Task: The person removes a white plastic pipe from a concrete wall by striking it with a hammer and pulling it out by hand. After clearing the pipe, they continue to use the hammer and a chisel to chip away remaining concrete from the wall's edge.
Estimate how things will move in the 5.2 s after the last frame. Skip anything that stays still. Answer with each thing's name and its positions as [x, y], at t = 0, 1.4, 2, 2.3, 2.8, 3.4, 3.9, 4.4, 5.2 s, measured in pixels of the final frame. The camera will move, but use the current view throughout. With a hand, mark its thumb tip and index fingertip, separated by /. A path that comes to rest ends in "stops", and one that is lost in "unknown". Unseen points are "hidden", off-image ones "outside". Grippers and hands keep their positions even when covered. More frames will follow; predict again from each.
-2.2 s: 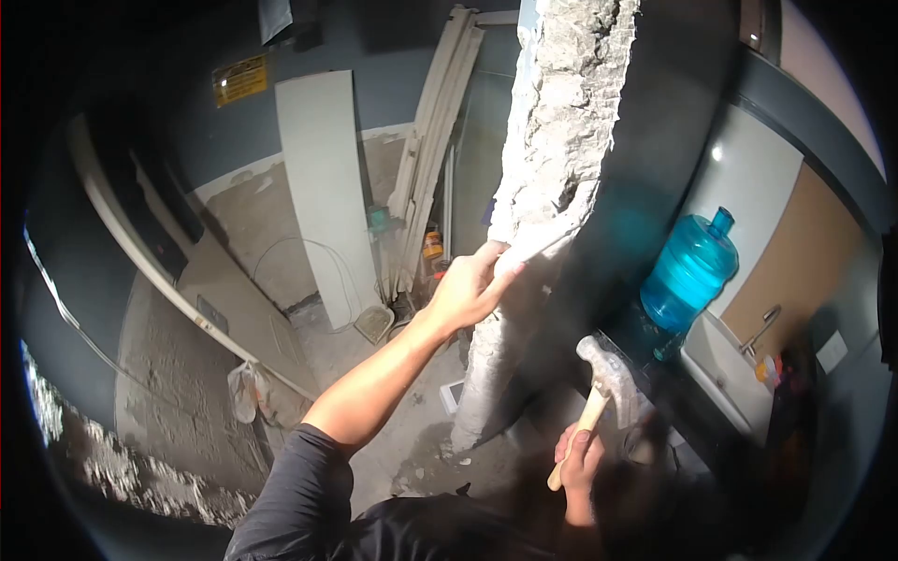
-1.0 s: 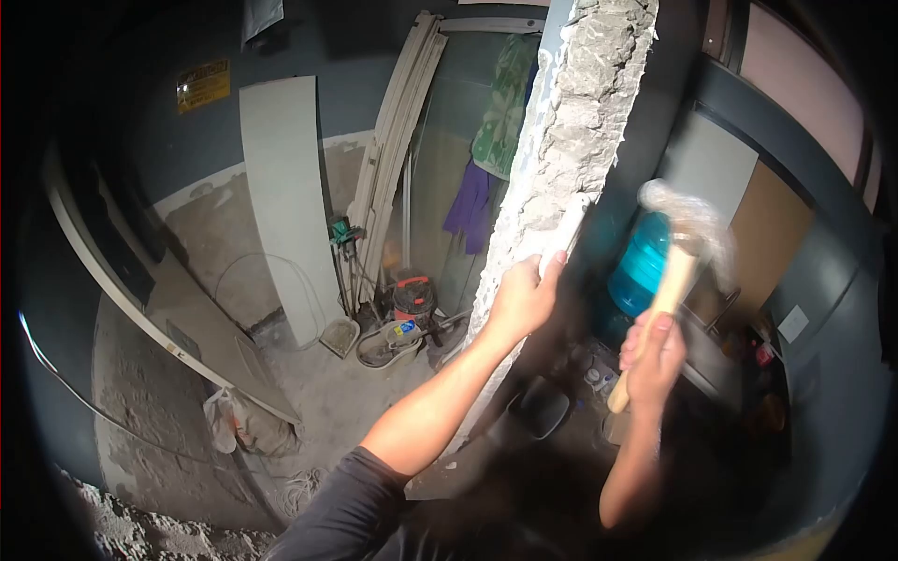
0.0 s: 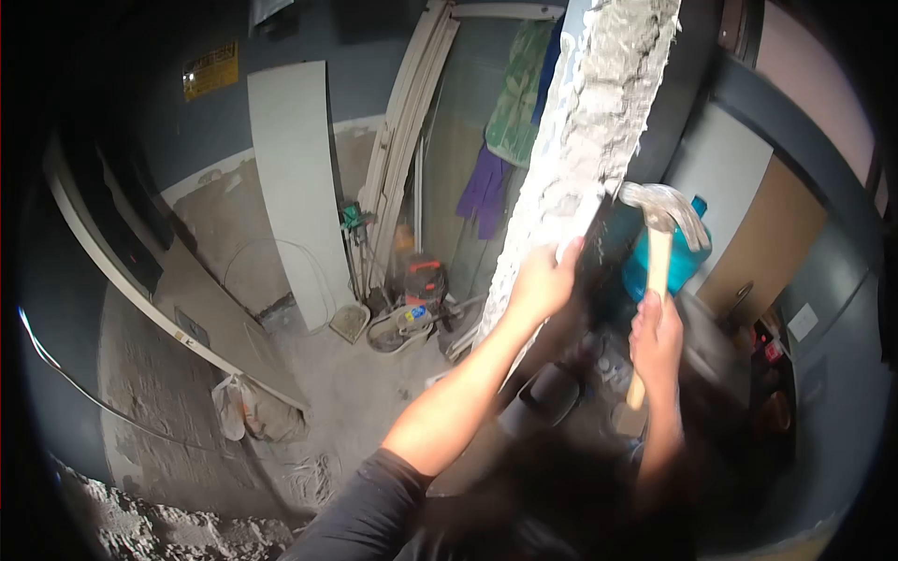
claw hammer with wooden handle: [658, 264] [640, 270] [682, 268] [775, 341] [748, 361] [617, 449] [563, 473] [595, 390] [614, 388]
white pipe-handled chisel: [578, 227] [583, 237] [586, 236] [586, 236] [610, 281] [375, 507] [457, 493] [571, 330] [597, 213]
left hand: [579, 236]/[562, 270] [586, 254]/[569, 278] [588, 251]/[569, 272] [587, 252]/[569, 276] [603, 309]/[590, 307] [394, 516]/[385, 520] [470, 515]/[472, 510] [576, 352]/[559, 340] [581, 237]/[561, 213]
right hand: [650, 296]/[639, 311] [637, 302]/[629, 316] [680, 303]/[660, 314] [768, 351]/[732, 329] [748, 379]/[709, 369] [573, 490]/[578, 499] [583, 474]/[588, 473] [596, 412]/[597, 418] [604, 409]/[606, 417]

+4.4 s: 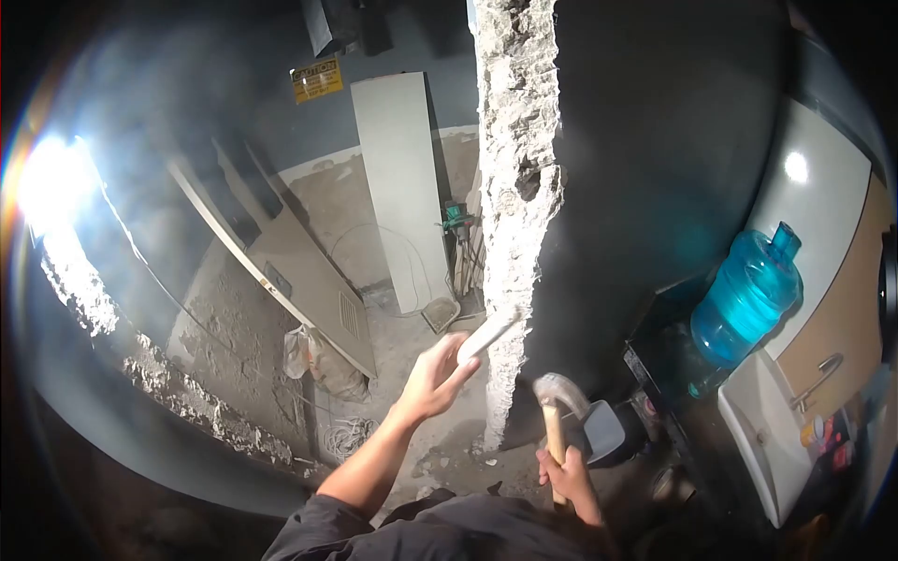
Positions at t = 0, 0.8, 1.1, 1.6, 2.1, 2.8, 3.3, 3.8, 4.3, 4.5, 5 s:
claw hammer with wooden handle: [553, 428] [576, 434] [564, 416] [431, 370] [359, 331] [329, 312] [279, 263] [225, 265] [380, 292] [242, 280] [225, 285]
white pipe-handled chisel: [484, 337] [458, 200] [444, 238] [420, 194] [402, 188] [414, 145] [410, 151] [411, 154] [432, 156] stops
left hand: [477, 360]/[471, 344] [429, 225]/[427, 203] [414, 234]/[417, 206] [412, 198]/[421, 182] [392, 192]/[409, 184] [402, 153]/[427, 145] [401, 157]/[421, 153] [407, 159]/[418, 151] [426, 163]/[440, 151] stops
right hand: [540, 451]/[543, 460] [553, 453]/[554, 463] [531, 420]/[535, 421] [410, 365]/[425, 362] [343, 319]/[383, 329] [319, 310]/[355, 317] [296, 252]/[334, 264] [227, 263]/[265, 257] [367, 300]/[381, 307] [226, 282]/[268, 275] [211, 281]/[260, 285]

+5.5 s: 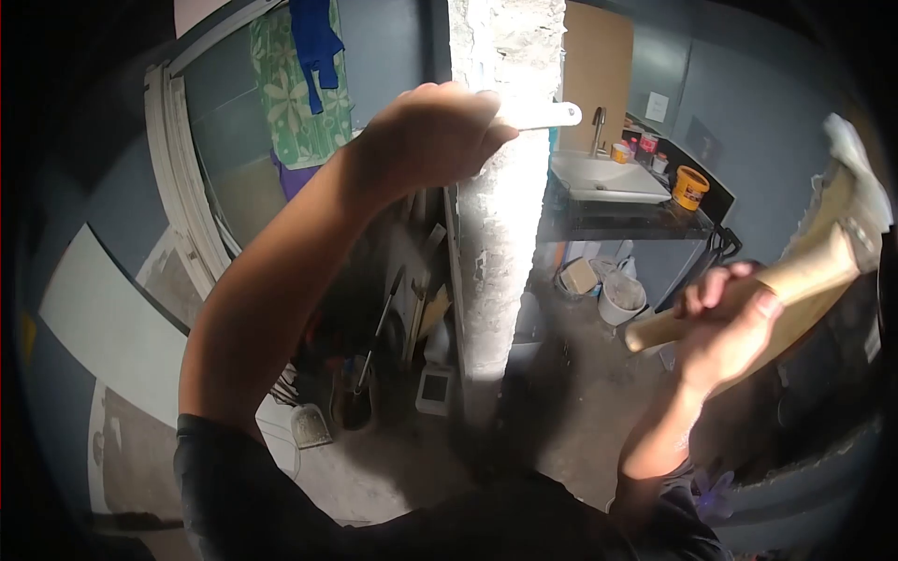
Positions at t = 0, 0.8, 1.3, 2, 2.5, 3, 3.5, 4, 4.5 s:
claw hammer with wooden handle: [786, 278] [593, 214] [632, 251] [586, 231] [613, 345] [572, 438] [581, 405] [595, 491] [601, 483]
white pipe-handled chisel: [528, 116] [506, 126] [511, 125] [518, 134] [490, 263] [409, 357] [475, 209] [479, 197] [484, 190]
left hand: [505, 135]/[478, 121] [479, 143]/[480, 135] [477, 137]/[483, 123] [482, 155]/[462, 144] [459, 267]/[462, 247] [386, 383]/[385, 370] [464, 231]/[460, 225] [461, 222]/[453, 226] [467, 222]/[456, 221]
right hand: [781, 298]/[736, 268] [563, 248]/[559, 261] [574, 273]/[585, 276] [565, 265]/[563, 271] [568, 366]/[556, 346] [548, 446]/[548, 456] [554, 414]/[549, 414] [530, 477]/[557, 402] [548, 467]/[552, 390]

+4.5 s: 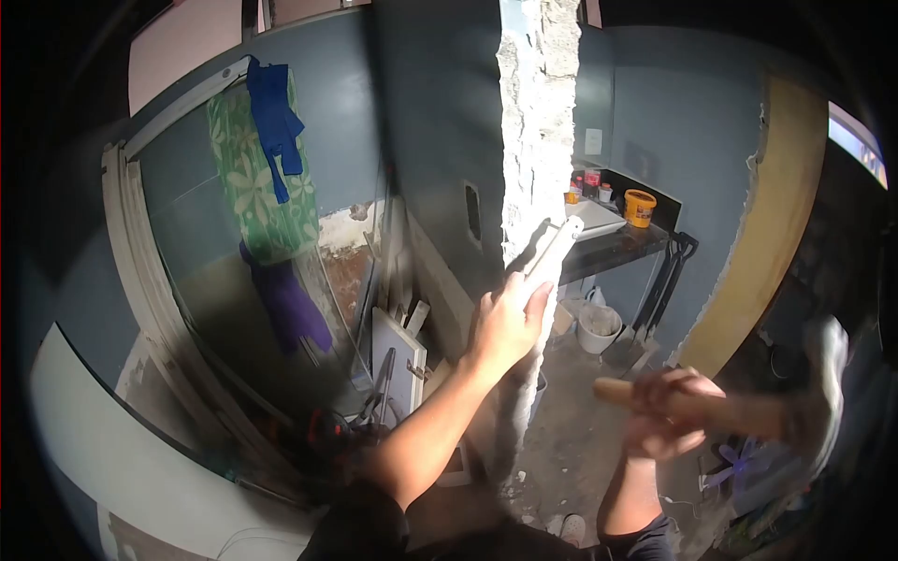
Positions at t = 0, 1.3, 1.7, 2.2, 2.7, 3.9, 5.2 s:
claw hammer with wooden handle: [744, 415] [649, 328] [731, 390] [667, 397] [633, 476] [591, 487] [557, 380]
white pipe-handled chisel: [550, 258] [550, 258] [551, 257] [593, 355] [471, 488] [513, 319] [508, 296]
left hand: [543, 289]/[526, 290] [546, 289]/[531, 286] [545, 285]/[530, 291] [572, 365]/[568, 347] [462, 503]/[458, 498] [510, 342]/[502, 320] [487, 321]/[482, 308]
right hand: [712, 426]/[683, 386] [597, 349]/[603, 356] [683, 400]/[667, 373] [650, 410]/[633, 408] [606, 447]/[609, 447] [566, 493]/[570, 498] [532, 398]/[517, 404]

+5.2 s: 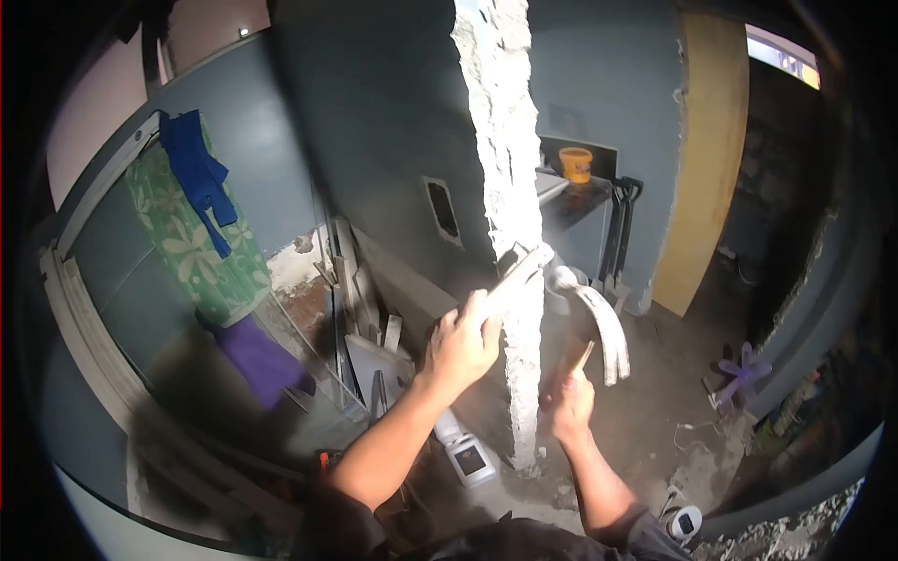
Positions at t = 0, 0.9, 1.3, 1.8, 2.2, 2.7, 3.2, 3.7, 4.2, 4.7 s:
claw hammer with wooden handle: [584, 351] [677, 423] [627, 395] [663, 433] [641, 412] [635, 405] [610, 386] [632, 394] [603, 371] [588, 366]
white pipe-handled chisel: [512, 283] [547, 295] [504, 298] [499, 296] [502, 294] stops
left hand: [499, 315]/[488, 304] [523, 326]/[513, 304] [493, 320]/[482, 303] [489, 317]/[477, 302] [489, 325]/[479, 307] [489, 324]/[474, 305] [489, 319]/[478, 303] [485, 315]/[472, 305] [482, 317]/[473, 301] [483, 317]/[472, 310]
right hand: [569, 375]/[551, 387] [664, 444]/[620, 403] [618, 421]/[587, 408] [645, 447]/[600, 413] [592, 422]/[582, 409] [604, 427]/[580, 413] [586, 410]/[566, 399] [604, 416]/[579, 396] [570, 406]/[564, 387] [564, 398]/[558, 393]

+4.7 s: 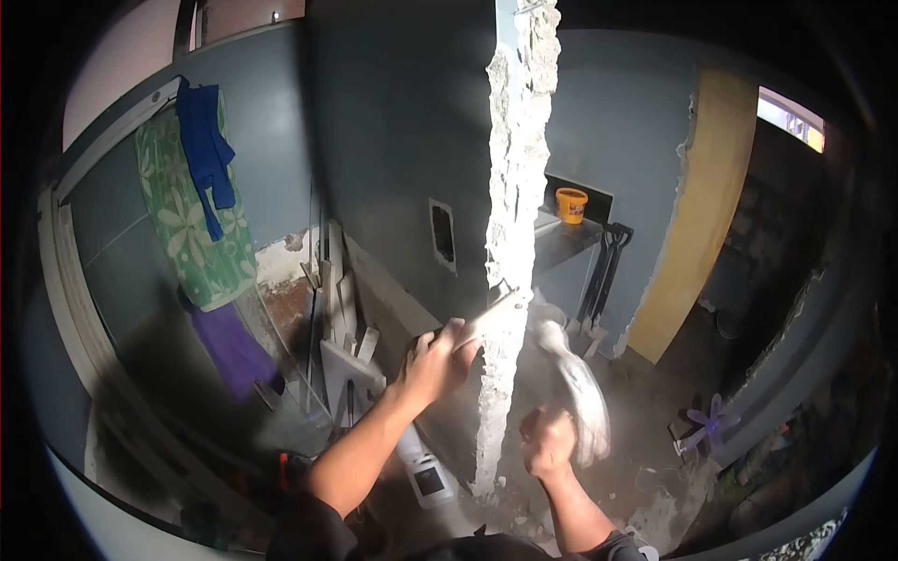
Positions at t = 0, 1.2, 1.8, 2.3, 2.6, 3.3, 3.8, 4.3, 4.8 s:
claw hammer with wooden handle: [564, 400] [578, 432] [559, 521] [581, 460] [590, 513] [567, 446] [534, 384] [548, 380] [530, 393]
white pipe-handled chisel: [490, 318] [477, 345] [428, 479] [483, 336] [483, 330] [484, 328] [479, 326] stops
left hand: [469, 342]/[458, 334] [475, 353]/[463, 343] [431, 492]/[419, 480] [480, 351]/[465, 339] [471, 347]/[459, 342] [471, 346]/[456, 346] [473, 341]/[456, 342] stops
right hand: [539, 427]/[532, 422] [564, 446]/[538, 445] [556, 530]/[563, 531] [562, 468]/[552, 470] [561, 520]/[544, 478] [512, 425]/[518, 426] [516, 401]/[508, 413] [534, 403]/[521, 416] [511, 414]/[511, 409]

